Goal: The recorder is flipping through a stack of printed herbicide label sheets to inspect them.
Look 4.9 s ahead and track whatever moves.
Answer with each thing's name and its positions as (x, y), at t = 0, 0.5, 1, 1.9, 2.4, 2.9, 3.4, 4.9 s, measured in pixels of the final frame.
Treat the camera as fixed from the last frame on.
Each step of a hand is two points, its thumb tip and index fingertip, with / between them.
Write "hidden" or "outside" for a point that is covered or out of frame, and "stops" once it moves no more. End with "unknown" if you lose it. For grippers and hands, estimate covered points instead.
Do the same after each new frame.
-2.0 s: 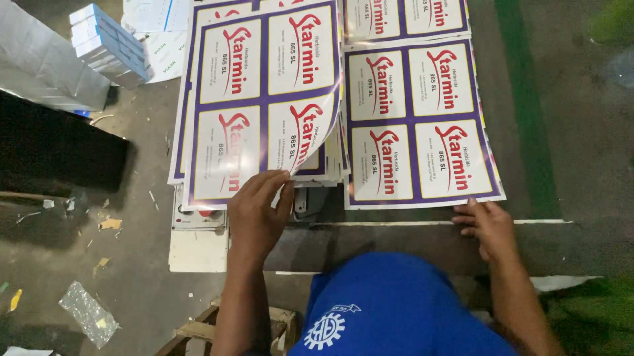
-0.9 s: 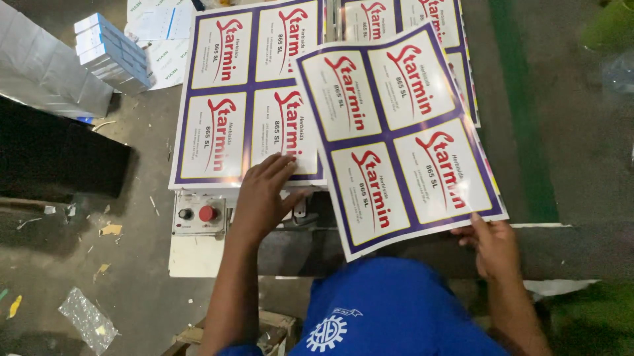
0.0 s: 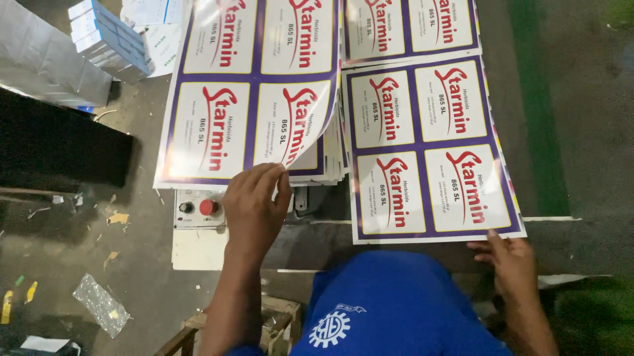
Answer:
Starmin label sheet: (418, 146) (410, 115) (407, 13) (407, 13) (407, 13) hidden hidden hidden
Starmin label sheet: (256, 78) (272, 90) (322, 119) (428, 144) (424, 147) (412, 115) (409, 80) (409, 80)
Starmin label sheet: hidden (194, 92) (194, 92) (194, 92) (247, 81) (250, 88) (273, 134) (424, 138)
Starmin label sheet: hidden hidden hidden hidden hidden hidden (189, 87) (245, 98)
left hand: (283, 175)/(281, 169) (293, 185)/(289, 179) (405, 226)/(401, 212) (299, 181)/(294, 163) (283, 170)/(279, 167) (264, 161)/(265, 159) (378, 202)/(376, 191) (288, 174)/(285, 167)
right hand: (492, 231)/(488, 224) (476, 196)/(470, 192) (410, 225)/(404, 207) (499, 227)/(496, 221) (492, 234)/(490, 228) (475, 195)/(470, 194) (423, 210)/(417, 195) (488, 229)/(485, 222)

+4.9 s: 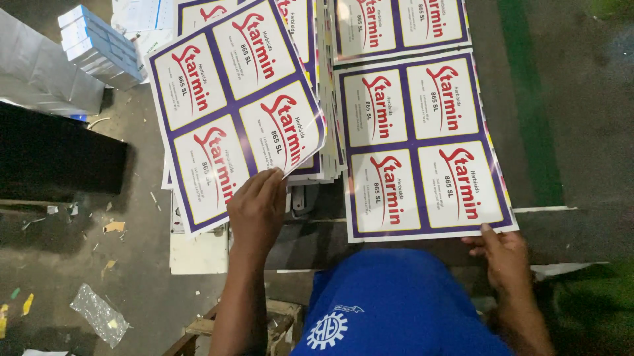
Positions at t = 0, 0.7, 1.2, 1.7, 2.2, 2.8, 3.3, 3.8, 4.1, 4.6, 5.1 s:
Starmin label sheet: (412, 143) (393, 68) (393, 68) (393, 68) (393, 68) hidden hidden hidden hidden hidden hidden
Starmin label sheet: (234, 107) (254, 131) (329, 130) (419, 143) (431, 152) (407, 125) (391, 21) (391, 21) (391, 21) (391, 21) hidden
Starmin label sheet: (295, 40) (295, 40) (295, 40) (295, 40) (237, 85) (236, 89) (267, 111) (346, 122) (400, 133) (425, 146) (407, 126)
Starmin label sheet: hidden hidden hidden hidden hidden hidden (231, 87) (231, 87) (231, 87) (236, 87) (245, 98)
left hand: (282, 180)/(278, 173) (318, 200)/(316, 187) (392, 231)/(387, 207) (298, 190)/(289, 163) (268, 164)/(261, 161) (244, 155)/(240, 149) (357, 200)/(353, 189) (369, 222)/(364, 197) (306, 195)/(291, 162) (274, 168)/(271, 163) (289, 178)/(286, 174)
right hand: (485, 225)/(482, 219) (462, 202)/(459, 193) (420, 198)/(415, 193) (494, 215)/(493, 207) (493, 227)/(491, 220) (456, 193)/(455, 187) (425, 202)/(420, 187) (435, 202)/(432, 191) (482, 211)/(481, 204) (494, 227)/(491, 223) (465, 203)/(464, 198)

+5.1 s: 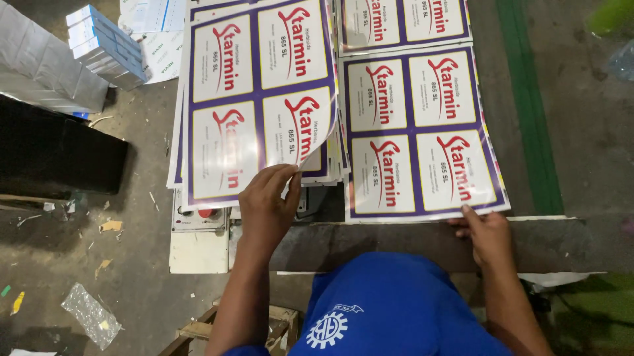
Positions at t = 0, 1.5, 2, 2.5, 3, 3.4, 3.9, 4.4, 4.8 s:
Starmin label sheet: (411, 131) outside hidden hidden hidden hidden hidden hidden hidden
Starmin label sheet: (258, 95) outside outside outside hidden hidden hidden hidden hidden
Starmin label sheet: hidden (278, 139) (374, 128) (355, 97) outside stops
Starmin label sheet: hidden (239, 85) (239, 85) (245, 85) (241, 93) (294, 101) (347, 117) (410, 145) (395, 135)
Starmin label sheet: hidden hidden hidden hidden hidden (180, 72) (180, 72) (180, 72) (193, 64)
left hand: (297, 175)/(294, 170) (370, 219)/(368, 198) (296, 187)/(292, 168) (288, 171)/(287, 166) (295, 183)/(293, 177) (375, 210)/(376, 192) (331, 200)/(329, 185) (292, 184)/(287, 168) (280, 169)/(275, 165)
right hand: (466, 209)/(465, 204) (440, 196)/(436, 188) (502, 225)/(500, 217) (477, 216)/(475, 210) (455, 199)/(452, 192) (385, 211)/(375, 202) (453, 204)/(450, 199) (501, 227)/(499, 222) (489, 224)/(488, 219)

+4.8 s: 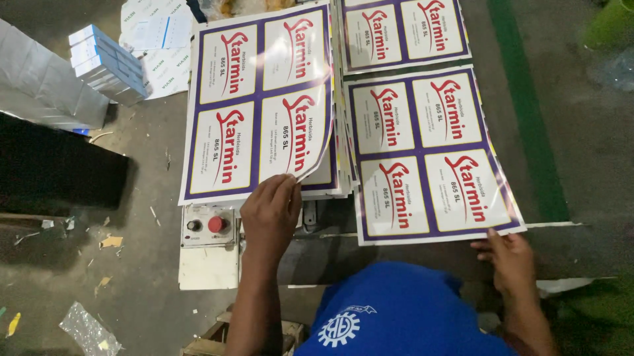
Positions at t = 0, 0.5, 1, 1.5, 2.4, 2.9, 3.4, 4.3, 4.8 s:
Starmin label sheet: (419, 151) (428, 108) (428, 108) (428, 108) (428, 108) hidden hidden hidden hidden
Starmin label sheet: (259, 96) (263, 111) (273, 111) (344, 149) (415, 154) (407, 115) stops
Starmin label sheet: hidden (305, 164) (312, 104) (261, 64) (244, 118) (240, 123) (347, 129) (423, 162) (419, 155)
Starmin label sheet: hidden hidden hidden (300, 55) (300, 55) (300, 55) (300, 55) (256, 106) (264, 102)
left hand: (296, 184)/(292, 179) (282, 180)/(274, 183) (282, 172)/(280, 170) (391, 224)/(387, 202) (300, 196)/(295, 183) (287, 196)/(284, 187) (370, 231)/(370, 216) (290, 194)/(289, 185) (294, 188)/(289, 185)
right hand: (492, 232)/(490, 227) (472, 212)/(471, 205) (446, 209)/(440, 196) (422, 202)/(414, 197) (480, 229)/(479, 221) (475, 200)/(474, 192) (420, 219)/(411, 209) (495, 239)/(492, 234) (481, 235)/(480, 229)

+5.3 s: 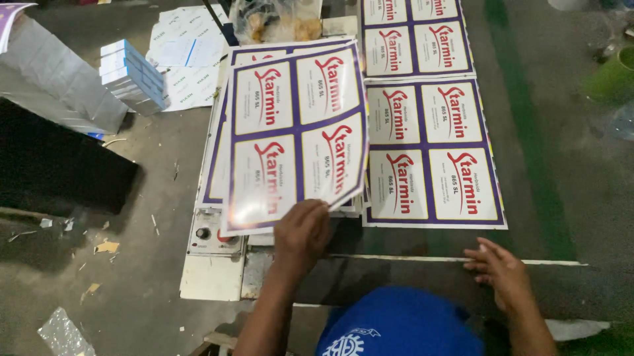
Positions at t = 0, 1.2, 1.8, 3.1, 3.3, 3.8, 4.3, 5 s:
Starmin label sheet: (297, 130) (396, 62) (396, 62) hidden hidden hidden hidden hidden
Starmin label sheet: (220, 138) (411, 175) (426, 179) (425, 82) stops
Starmin label sheet: hidden (260, 112) (283, 119) (359, 149) (387, 158) (438, 189) (424, 185) (420, 129)
Starmin label sheet: hidden hidden hidden (270, 118) (270, 118) (279, 119) (278, 117) (278, 104)
left hand: (326, 215)/(325, 208) (297, 203)/(294, 189) (306, 201)/(303, 198) (399, 253)/(397, 235) (346, 218)/(343, 203) (309, 204)/(308, 190) (288, 172)/(273, 175) (248, 146)/(245, 160)
right hand: (482, 245)/(478, 240) (483, 254)/(487, 236) (493, 271)/(488, 267) (430, 231)/(424, 225) (464, 235)/(460, 231) (508, 266)/(511, 256) (487, 260)/(490, 251) (489, 243)/(486, 233)

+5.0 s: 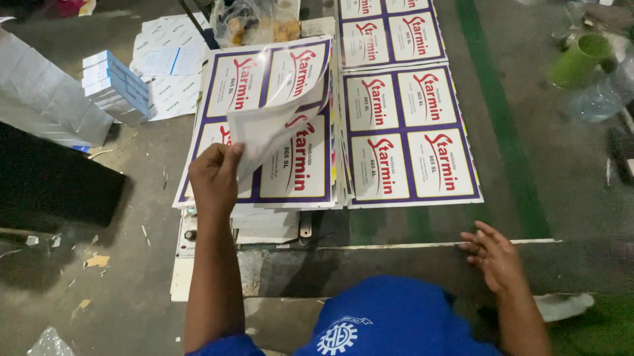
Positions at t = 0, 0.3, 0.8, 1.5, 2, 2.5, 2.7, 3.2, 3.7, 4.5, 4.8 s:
Starmin label sheet: (267, 104) (245, 68) (323, 135) (429, 172) (414, 155) (414, 121) (414, 121) (414, 121) (414, 121) hidden hidden
Starmin label sheet: (292, 158) (292, 158) (292, 158) (273, 115) (275, 121) (293, 128) (318, 143) (365, 160) (412, 179) (407, 150) (404, 133)
left hand: (240, 146)/(238, 161) (222, 135)/(221, 141) (394, 232)/(394, 210) (304, 203)/(304, 193) (296, 200)/(294, 193) (348, 210)/(346, 200) (390, 230)/(388, 219) (182, 229)/(179, 226) (198, 231)/(186, 237) (258, 210)/(239, 195) (292, 213)/(287, 203)
right hand: (480, 232)/(478, 223) (454, 211)/(448, 201) (398, 210)/(388, 200) (495, 246)/(496, 236) (465, 220)/(466, 212) (439, 226)/(435, 216) (408, 223)/(399, 212) (465, 231)/(462, 226) (502, 257)/(500, 246) (475, 225)/(473, 222) (474, 215)/(473, 207)

